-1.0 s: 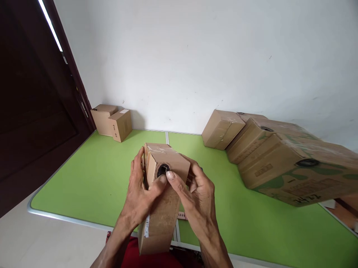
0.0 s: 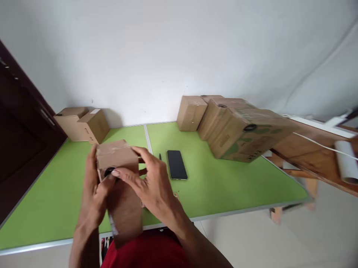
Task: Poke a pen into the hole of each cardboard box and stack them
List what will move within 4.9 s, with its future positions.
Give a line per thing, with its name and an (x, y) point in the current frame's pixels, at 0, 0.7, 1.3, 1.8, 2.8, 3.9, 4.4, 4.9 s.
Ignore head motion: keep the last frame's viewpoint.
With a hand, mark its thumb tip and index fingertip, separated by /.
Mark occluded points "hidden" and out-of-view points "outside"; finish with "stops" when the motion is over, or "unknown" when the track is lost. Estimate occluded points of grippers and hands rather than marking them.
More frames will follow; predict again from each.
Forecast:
narrow plain cardboard box with a black-ringed hole: (121, 190) (123, 202) (128, 196) (129, 198) (132, 200) (126, 202) (123, 198) (132, 199)
pen with a black grip: (160, 157) (153, 166) (151, 169) (202, 152) (150, 189) (182, 170) (154, 170) (152, 170)
left hand: (114, 166)/(97, 145) (120, 181)/(109, 159) (125, 176)/(112, 155) unknown
right hand: (113, 169)/(125, 149) (142, 153)/(143, 136) (151, 162)/(153, 159) (172, 148)/(174, 144) (138, 176)/(131, 175) (157, 150)/(154, 143) (148, 166)/(149, 161) (171, 172)/(183, 167)

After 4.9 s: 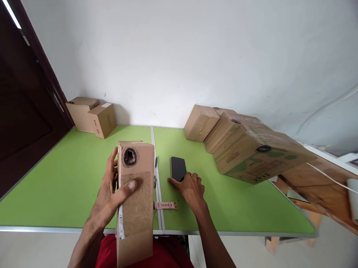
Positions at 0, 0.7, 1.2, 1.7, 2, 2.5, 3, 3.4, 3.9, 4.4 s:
narrow plain cardboard box with a black-ringed hole: (136, 199) (136, 199) (132, 199) (126, 199) (126, 200) (120, 192) (132, 192) (136, 193) (138, 186) (121, 167)
black smartphone in a clear case: (178, 170) (181, 174) (161, 190) (148, 193) (146, 194) (176, 174) (176, 172) (177, 172) stops
left hand: (135, 175)/(117, 148) (135, 177)/(116, 150) (136, 183)/(124, 147) (127, 191)/(122, 149) (126, 195)/(121, 151) (113, 170)/(98, 148) (128, 176)/(112, 148) (134, 175)/(117, 148) (138, 172)/(112, 144) (105, 178)/(103, 151)
right hand: (171, 178)/(184, 175) (178, 176)/(177, 172) (178, 190)/(150, 187) (176, 174)/(133, 185) (174, 173)/(132, 192) (194, 165)/(166, 169) (177, 167)/(173, 170) (180, 168)/(180, 172) (134, 213)/(153, 160) (138, 170)/(127, 149)

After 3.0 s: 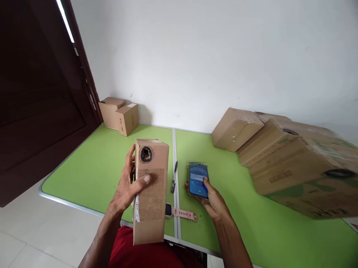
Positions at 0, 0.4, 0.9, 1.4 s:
narrow plain cardboard box with a black-ringed hole: (150, 191) (155, 193) (158, 186) (142, 165)
left hand: (149, 174)/(135, 145) (154, 175)/(140, 146) (160, 172)/(135, 141) (127, 172)/(127, 147)
right hand: (200, 176)/(194, 177) (203, 177)/(202, 181) (151, 212)/(174, 164) (158, 171)/(148, 148)

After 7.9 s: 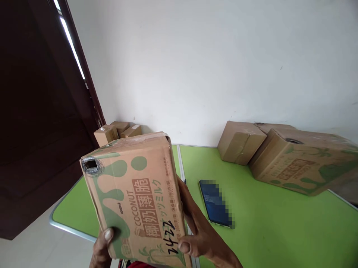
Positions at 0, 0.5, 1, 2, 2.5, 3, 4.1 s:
green-printed coconut carton marked 2422: (137, 203) (127, 201) (146, 185) (172, 175) (171, 195) (181, 185) (175, 180)
left hand: (105, 225)/(116, 216) (91, 225)/(97, 220) (108, 191)/(124, 188) (125, 169)/(131, 157) unknown

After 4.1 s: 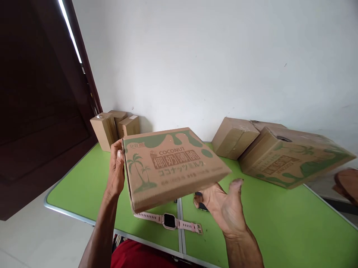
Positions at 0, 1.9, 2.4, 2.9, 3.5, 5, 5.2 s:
green-printed coconut carton marked 2422: (171, 167) (152, 171) (164, 189) (172, 164) (175, 169) (184, 171) (184, 171)
black smartphone in a clear case: (201, 202) (201, 202) (201, 202) (201, 202) (201, 202) (200, 187) (203, 191)
right hand: (236, 175)/(196, 165) (174, 184)/(176, 172) (162, 147)/(170, 143) (170, 137)/(181, 139) (175, 144)/(185, 143) (192, 189)/(207, 187) (195, 191)/(213, 188)

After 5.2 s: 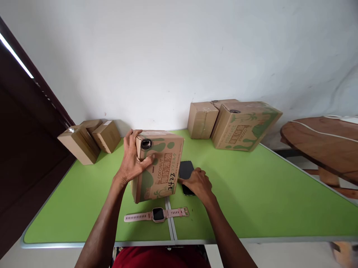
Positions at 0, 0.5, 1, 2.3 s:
green-printed coconut carton marked 2422: (157, 165) (155, 167) (150, 168) (155, 168)
black smartphone in a clear case: (187, 177) (207, 191) (177, 163) (162, 177)
right hand: (179, 180)/(194, 172) (202, 192)/(203, 188) (181, 164)/(165, 162) (187, 162)/(143, 174)

